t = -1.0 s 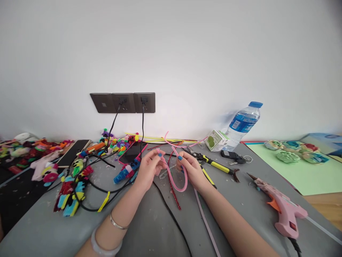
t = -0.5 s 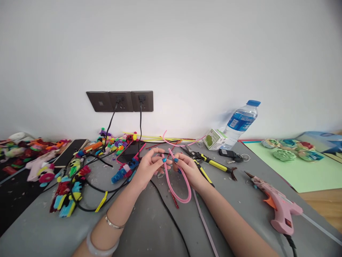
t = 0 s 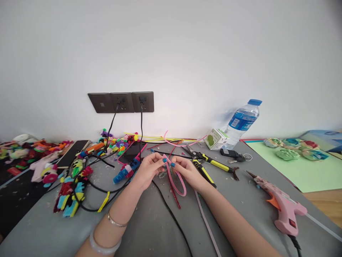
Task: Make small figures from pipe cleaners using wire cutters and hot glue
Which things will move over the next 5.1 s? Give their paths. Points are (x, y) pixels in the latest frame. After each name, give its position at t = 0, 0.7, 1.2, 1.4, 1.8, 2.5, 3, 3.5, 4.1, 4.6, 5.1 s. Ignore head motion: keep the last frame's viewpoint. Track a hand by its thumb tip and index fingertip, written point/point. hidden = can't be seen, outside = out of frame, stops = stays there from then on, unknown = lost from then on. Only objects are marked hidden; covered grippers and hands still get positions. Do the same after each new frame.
pink pipe cleaner: (177, 181) (175, 187) (169, 167) (164, 160) (167, 152) (179, 153) (175, 162) (156, 156) (155, 151) stops
yellow and black wire cutters: (202, 161) (202, 161) (202, 161) (202, 161) (202, 161) (202, 161) (202, 161) (202, 161) (202, 161) (193, 158) (202, 155)
left hand: (169, 158)/(162, 162) (170, 159)/(166, 161) (160, 152)/(155, 153) (151, 147)/(146, 147) (152, 147)/(146, 148) (164, 157)/(159, 159) (172, 167)/(176, 169) (163, 153)/(167, 160) (159, 150)/(161, 157) stops
right hand: (170, 163)/(175, 170) (169, 166)/(171, 170) (170, 166)/(171, 167) (171, 164)/(171, 164) (183, 151)/(182, 153) (187, 150)/(184, 145) (182, 153)/(178, 154) (182, 155)/(179, 150) (200, 149)/(198, 141) (187, 159)/(190, 154) (199, 144)/(203, 143)

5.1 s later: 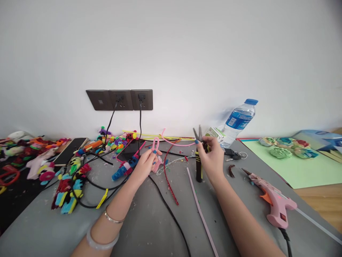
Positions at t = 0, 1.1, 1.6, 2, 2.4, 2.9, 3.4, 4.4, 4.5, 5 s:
pink pipe cleaner: (155, 149) (156, 149) (158, 150) (160, 150) (160, 150) (162, 151) (162, 151) (172, 160) (171, 160) (174, 178)
yellow and black wire cutters: (200, 151) (203, 147) (212, 146) (203, 154) (178, 170) (178, 170) (175, 169) (197, 154) stops
left hand: (159, 150)/(161, 155) (158, 151)/(161, 157) (158, 153)/(161, 158) (158, 155)/(162, 159) (157, 155)/(161, 158) (157, 158)/(160, 159) (156, 158)/(159, 155) (170, 165)/(174, 166) (173, 165)/(174, 167) (179, 178)/(180, 161)
right hand: (197, 142)/(201, 141) (200, 139)/(192, 147) (217, 139)/(196, 142) (208, 135)/(186, 154) (179, 151)/(170, 176) (178, 150)/(169, 173) (177, 151)/(171, 171) (188, 152)/(197, 149) (188, 153)/(198, 150) (190, 152)/(201, 150)

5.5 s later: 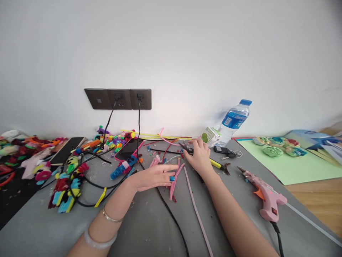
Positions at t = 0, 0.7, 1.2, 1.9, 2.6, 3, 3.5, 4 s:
pink pipe cleaner: (174, 144) (176, 141) (202, 139) (169, 154) hidden (166, 182) (167, 183) (169, 177)
yellow and black wire cutters: (191, 152) (200, 155) stops
left hand: (175, 180)/(182, 166) (171, 163)/(176, 161) (168, 157)/(172, 158) (153, 145)/(153, 153) (167, 156)/(169, 163) (169, 158)/(170, 167) (170, 159)/(169, 170) (172, 159)/(173, 172)
right hand: (185, 151)/(188, 145) (178, 152)/(173, 147) (205, 138)/(203, 136) (192, 138)/(185, 144) (175, 154)/(173, 154) (171, 157)/(170, 158) (170, 157)/(167, 157) (173, 153)/(173, 156)

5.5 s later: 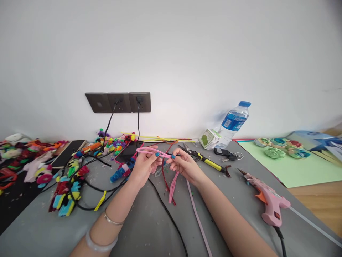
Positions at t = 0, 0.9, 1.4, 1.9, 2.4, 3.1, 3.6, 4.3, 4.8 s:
pink pipe cleaner: (154, 152) (145, 144) (153, 147) (158, 149) (159, 150) (163, 151) (166, 155) (168, 159) (173, 173)
yellow and black wire cutters: (200, 158) (200, 158) (192, 155) (201, 143) (195, 147) (184, 163) (182, 162) (201, 149) (196, 151)
left hand: (160, 153)/(157, 148) (155, 148)/(156, 150) (159, 153)/(160, 154) (161, 156)/(161, 162) (162, 156)/(162, 163) (161, 160)/(164, 167) (161, 162)/(164, 168) (167, 168)/(171, 158) (172, 174)/(178, 170)
right hand: (172, 155)/(174, 156) (180, 150)/(182, 153) (191, 159)/(190, 150) (205, 138)/(204, 131) (194, 149)/(193, 135) (187, 165)/(180, 175) (181, 162)/(179, 173) (195, 143)/(196, 147) (189, 148)/(195, 148)

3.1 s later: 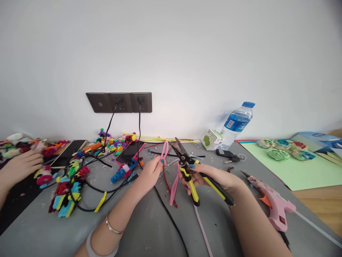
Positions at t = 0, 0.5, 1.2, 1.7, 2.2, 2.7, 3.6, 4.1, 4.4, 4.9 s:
pink pipe cleaner: (164, 152) (167, 156) (170, 160) (174, 174) (176, 170) (174, 164) stops
yellow and black wire cutters: (187, 165) (184, 164) (204, 150) (198, 152) (199, 151) (198, 151) (194, 157) (198, 159) stops
left hand: (162, 160)/(165, 168) (163, 163)/(166, 169) (169, 169)/(172, 159) (173, 175)/(180, 171) (170, 172)/(170, 170) (173, 174)/(176, 174) (170, 175)/(173, 176) (173, 163)/(169, 164) (173, 163)/(172, 162) (174, 166)/(178, 168)
right hand: (190, 166)/(182, 177) (184, 163)/(181, 175) (197, 144)/(199, 148) (191, 148)/(197, 149) (192, 148)/(197, 147) (191, 148)/(197, 148) (190, 157)/(198, 151) (180, 160)/(173, 158) (181, 159)/(176, 160) (181, 158)/(178, 146)

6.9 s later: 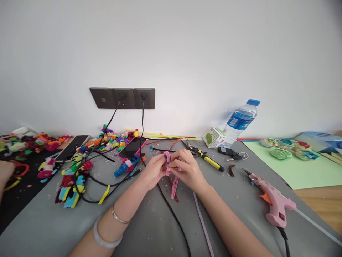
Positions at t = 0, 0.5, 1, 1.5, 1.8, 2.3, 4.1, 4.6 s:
left hand: (172, 154)/(172, 159) (167, 149)/(169, 150) (168, 150)/(171, 153) (169, 156)/(170, 148) (172, 158)/(173, 151) (175, 157)/(176, 166) (176, 165)/(174, 171) (171, 163)/(175, 168)
right hand: (170, 163)/(170, 169) (163, 169)/(163, 168) (170, 164)/(166, 166) (169, 160)/(169, 162) (173, 157)/(170, 160) (174, 157)/(173, 160) (176, 154)/(176, 153) unknown

